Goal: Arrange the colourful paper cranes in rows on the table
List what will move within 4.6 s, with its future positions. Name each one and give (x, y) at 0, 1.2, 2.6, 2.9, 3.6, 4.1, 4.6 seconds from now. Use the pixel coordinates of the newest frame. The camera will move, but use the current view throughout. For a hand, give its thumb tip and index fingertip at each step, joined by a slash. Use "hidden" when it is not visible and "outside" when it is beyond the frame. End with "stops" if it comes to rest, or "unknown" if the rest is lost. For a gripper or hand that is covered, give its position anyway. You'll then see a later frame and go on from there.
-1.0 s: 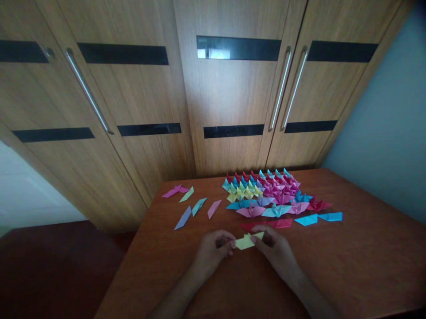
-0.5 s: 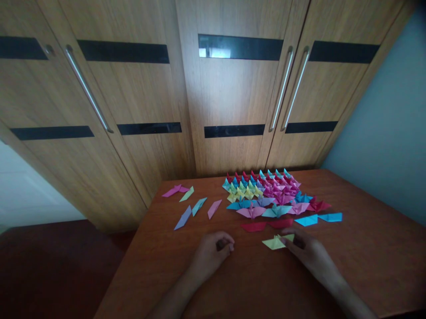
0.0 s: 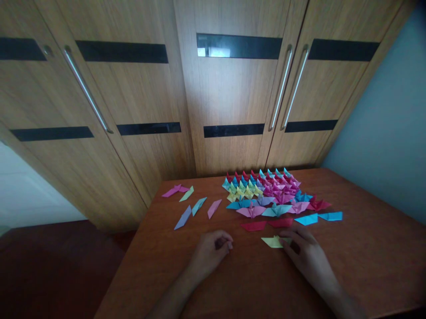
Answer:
yellow paper crane: (275, 242) (268, 236) (277, 236) stops
lavender paper crane: (183, 218) (183, 218) (186, 214) (186, 214) (221, 223) (238, 238) (240, 240)
left hand: (228, 246)/(233, 245) (229, 245)/(234, 246) (185, 217)/(182, 211) (183, 218)/(182, 216) (222, 227)/(218, 225) (240, 243)/(239, 245) (238, 240)/(240, 243)
right hand: (283, 240)/(280, 236) (276, 236)/(273, 231) (236, 250)/(229, 254) (236, 251)/(230, 255) (239, 241)/(236, 243) (239, 240)/(240, 247) (244, 238)/(240, 245)

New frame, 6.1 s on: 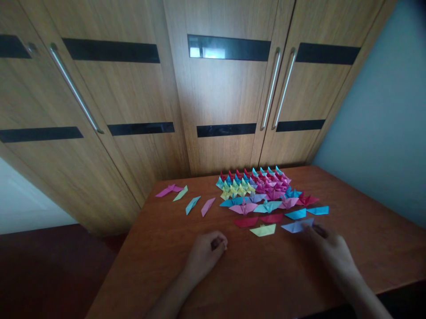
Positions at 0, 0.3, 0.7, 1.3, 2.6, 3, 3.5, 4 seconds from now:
lavender paper crane: (297, 226) (296, 234) (290, 229) (286, 226) stops
light green paper crane: (180, 193) (180, 193) (180, 193) (180, 193) (188, 198) (191, 197) (234, 231) (233, 234)
left hand: (226, 242)/(227, 248) (225, 243)/(227, 249) (225, 243)/(227, 249) (225, 243)/(228, 249) (183, 204)/(184, 199) (186, 201)/(187, 199) (231, 234)/(230, 235) (232, 238)/(233, 240)
right hand: (303, 225)/(302, 226) (300, 230)/(305, 238) (296, 227)/(297, 226) (293, 224)/(293, 221) (234, 248)/(230, 253) (234, 247)/(230, 251) (235, 236)/(234, 234) (238, 233)/(234, 241)

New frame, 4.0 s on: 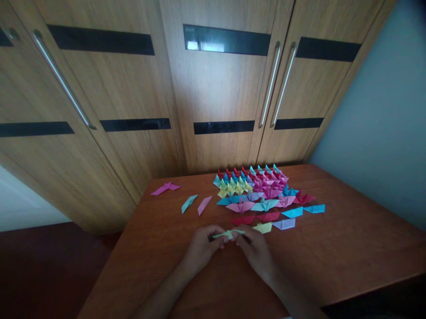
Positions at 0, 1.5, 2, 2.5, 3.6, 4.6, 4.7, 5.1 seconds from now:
light green paper crane: (229, 234) (322, 217) (309, 222) stops
magenta paper crane: (160, 190) (160, 190) (160, 190) (160, 190) (160, 190) (164, 193) (164, 195) (210, 212)
left hand: (228, 238)/(229, 240) (218, 235)/(222, 240) (217, 236)/(222, 240) (217, 236)/(222, 241) (182, 208)/(183, 203) (166, 196)/(163, 192) (167, 196)/(164, 192) (208, 218)/(208, 208)
right hand: (234, 233)/(230, 240) (331, 219)/(339, 235) (318, 221)/(325, 225) (313, 216)/(321, 222) (220, 234)/(226, 246) (220, 234)/(226, 245) (220, 233)/(226, 245) (227, 226)/(226, 232)

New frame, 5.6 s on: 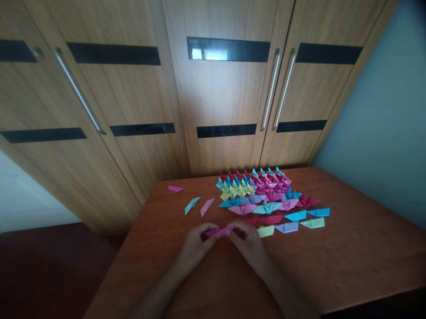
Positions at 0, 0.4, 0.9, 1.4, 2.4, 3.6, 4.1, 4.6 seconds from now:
magenta paper crane: (219, 232) (219, 234) (225, 235) (256, 253) (250, 243) stops
magenta paper crane: (176, 189) (176, 189) (176, 189) (176, 189) (176, 189) (178, 190) (191, 200) (212, 217)
left hand: (220, 235)/(222, 232) (221, 238)/(222, 239) (223, 237)/(227, 238) (219, 231)/(221, 236) (219, 232)/(221, 237) (180, 191)/(177, 189) (168, 195)/(167, 193) (209, 216)/(213, 214)
right hand: (227, 230)/(225, 232) (222, 237)/(223, 238) (233, 232)/(228, 234) (269, 249)/(270, 249) (265, 242)/(266, 231) (218, 268)/(215, 276) (220, 265)/(214, 273) (223, 246)/(219, 248)

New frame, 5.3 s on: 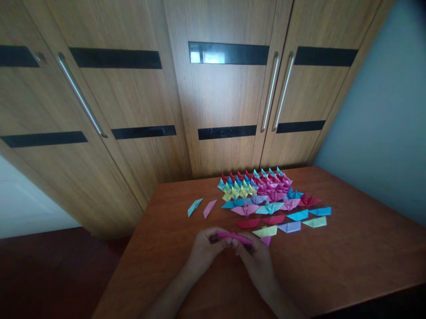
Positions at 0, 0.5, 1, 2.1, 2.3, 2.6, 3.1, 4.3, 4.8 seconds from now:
magenta paper crane: (234, 237) (241, 237) (291, 248) (284, 237) stops
light blue paper crane: (194, 206) (194, 206) (194, 206) (194, 206) (194, 206) (194, 207) (195, 206) (232, 226) (233, 233)
left hand: (232, 240)/(232, 238) (230, 236)/(233, 237) (222, 232)/(224, 233) (221, 233)/(224, 233) (211, 224)/(215, 223) (195, 211)/(195, 203) (191, 211)/(192, 210) (232, 230)/(232, 229) (235, 234)/(234, 239)
right hand: (235, 239)/(231, 240) (251, 236)/(247, 240) (300, 245)/(307, 251) (289, 237)/(290, 228) (258, 243)/(254, 237) (219, 264)/(213, 269) (221, 264)/(215, 268) (237, 228)/(237, 224) (237, 234)/(238, 240)

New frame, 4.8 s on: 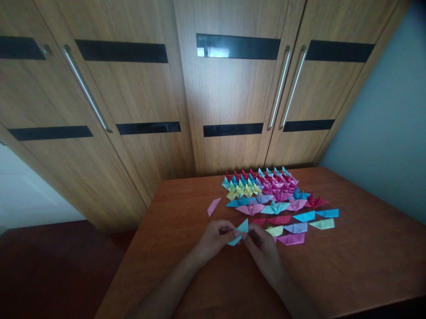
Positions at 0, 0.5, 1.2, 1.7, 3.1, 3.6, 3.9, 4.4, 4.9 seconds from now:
light blue paper crane: (239, 232) (246, 232) (317, 227) (323, 239) (319, 235) (320, 233) (325, 233) stops
light pink paper crane: (214, 206) (214, 206) (214, 206) (214, 206) (214, 206) (214, 206) (214, 205) (214, 208) (231, 214)
left hand: (241, 233)/(240, 238) (243, 240)/(244, 240) (225, 219)/(226, 222) (219, 214)/(220, 216) (215, 212)/(217, 214) (213, 210)/(215, 211) (216, 213)/(214, 206) (207, 214)/(210, 215) (224, 218)/(225, 224)
right hand: (243, 233)/(244, 239) (249, 228)/(249, 239) (323, 229)/(326, 240) (329, 234)/(335, 236) (319, 235)/(321, 233) (323, 235)/(324, 230) (306, 231)/(304, 224) (248, 241)/(240, 238) (235, 216)/(235, 221)

